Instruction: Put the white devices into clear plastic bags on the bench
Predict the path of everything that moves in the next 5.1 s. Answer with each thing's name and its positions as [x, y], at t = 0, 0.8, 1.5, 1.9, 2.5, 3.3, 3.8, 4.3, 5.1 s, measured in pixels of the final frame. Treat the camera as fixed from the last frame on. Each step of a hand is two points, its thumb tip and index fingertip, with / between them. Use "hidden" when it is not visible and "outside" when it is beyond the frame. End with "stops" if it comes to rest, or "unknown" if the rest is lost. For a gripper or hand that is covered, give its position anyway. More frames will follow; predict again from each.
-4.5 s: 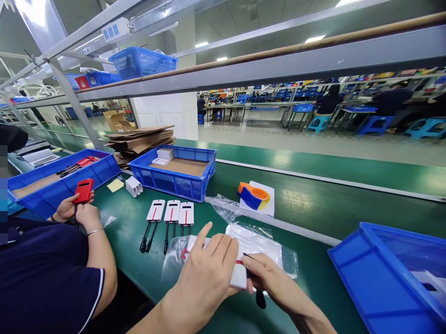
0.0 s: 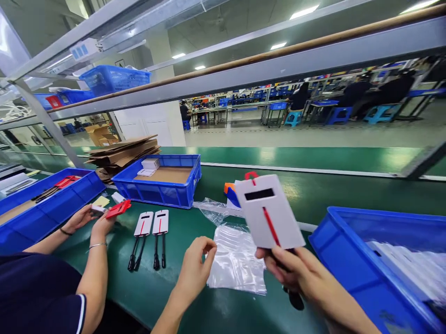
white device with red stripe and black cables: [268, 213] [285, 207] [236, 213] [233, 218] [241, 213] [219, 238] [224, 226] [240, 219] [238, 259]
clear plastic bag: hidden [239, 254] [215, 270] [217, 262] [219, 264] [211, 287] [215, 290] [195, 275] [192, 260]
left hand: [217, 247]/[220, 252] [230, 249]/[231, 254] [209, 242]/[208, 255] [210, 246]/[208, 249] [212, 252]/[215, 247] [213, 251]/[211, 273] [224, 259]/[215, 268] [196, 241]/[192, 263] [181, 245]/[181, 257]
right hand: [264, 244]/[255, 262] [287, 234]/[275, 256] [230, 243]/[232, 245] [222, 249]/[236, 259] [230, 242]/[239, 255] [230, 282]/[230, 282] [223, 268]/[229, 267] [242, 240]/[254, 272] [250, 256]/[268, 293]

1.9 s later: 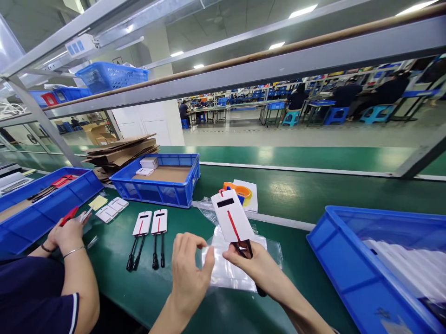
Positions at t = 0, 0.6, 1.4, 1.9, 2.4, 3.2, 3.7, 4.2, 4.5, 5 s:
white device with red stripe and black cables: [232, 217] [240, 212] [216, 237] [221, 224] [236, 218] [230, 256] [236, 271] [240, 275] [241, 276] [245, 281]
clear plastic bag: [216, 262] [217, 263] [209, 286] [214, 290] [194, 275] [191, 260] [195, 269] [198, 271] [200, 272] [202, 272]
left hand: [209, 245]/[207, 249] [211, 252]/[214, 246] [212, 251]/[210, 273] [223, 258]/[213, 268] [194, 241]/[191, 262] [179, 244]/[180, 257] [185, 250]/[183, 261] [188, 250]/[185, 263] stops
right hand: [221, 249]/[235, 259] [229, 242]/[238, 254] [229, 282]/[228, 282] [222, 268]/[227, 267] [241, 240]/[253, 271] [249, 255]/[267, 292] [253, 250]/[283, 293] [253, 256]/[287, 291] [253, 256]/[288, 292] [257, 260]/[295, 290]

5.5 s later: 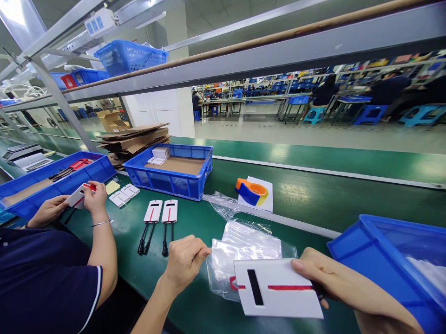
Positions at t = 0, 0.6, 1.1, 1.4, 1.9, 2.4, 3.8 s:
white device with red stripe and black cables: [277, 288] [276, 255] [228, 227] [221, 235] [256, 234] [266, 268] [268, 282]
clear plastic bag: [221, 271] [217, 270] [233, 276] [238, 282] [207, 263] [205, 263] [214, 272]
left hand: [209, 249]/[204, 260] [214, 251]/[207, 270] [227, 264]/[220, 267] [234, 267]/[226, 271] [199, 234]/[196, 256] [202, 235]/[198, 258] [207, 244]/[210, 265]
right hand: [282, 260]/[319, 305] [289, 242]/[310, 284] [232, 271]/[229, 259] [227, 282]/[226, 269] [275, 245]/[282, 272] [285, 285]/[309, 303] [288, 295]/[316, 308]

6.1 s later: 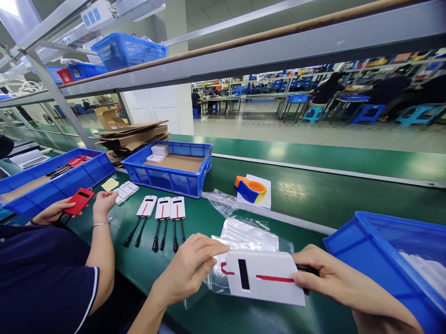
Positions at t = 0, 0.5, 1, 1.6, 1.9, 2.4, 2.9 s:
white device with red stripe and black cables: [263, 278] [259, 274] [257, 270] [240, 271] [232, 232] [209, 240] [231, 252]
clear plastic bag: [216, 276] [215, 274] [217, 270] [219, 266] [223, 222] [201, 231] [230, 252]
left hand: [215, 260]/[230, 250] [234, 291]/[230, 248] [235, 291]/[229, 246] [251, 303]/[235, 246] [223, 246]/[200, 217] [181, 208]/[204, 203] [225, 247]/[262, 252]

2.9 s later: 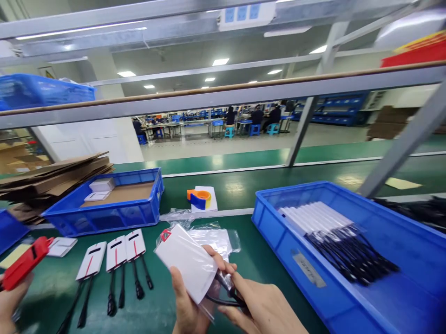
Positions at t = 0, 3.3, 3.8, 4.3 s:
white device with red stripe and black cables: [135, 245] [141, 246] [139, 235] [164, 233]
left hand: [177, 259]/[207, 249] [2, 267]/[10, 264] [131, 239]/[142, 233] [147, 249]/[166, 224]

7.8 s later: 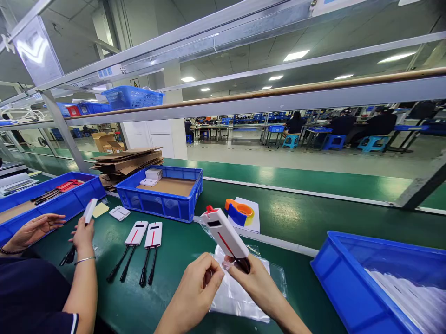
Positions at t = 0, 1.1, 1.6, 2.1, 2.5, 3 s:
white device with red stripe and black cables: [225, 234] [230, 232] [245, 221] [226, 232] [221, 240] [227, 235]
clear plastic bag: [226, 278] [226, 303] [223, 280] [222, 285] [213, 290] [182, 275]
left hand: [223, 270]/[220, 284] [232, 277]/[221, 295] [210, 264]/[209, 281] [215, 267]/[215, 276] [208, 256]/[206, 274] [178, 247]/[178, 262]
right hand: [223, 264]/[225, 262] [230, 283]/[231, 275] [235, 255]/[233, 252] [225, 274]/[223, 271] [225, 282]/[223, 280] [248, 253]/[241, 244]

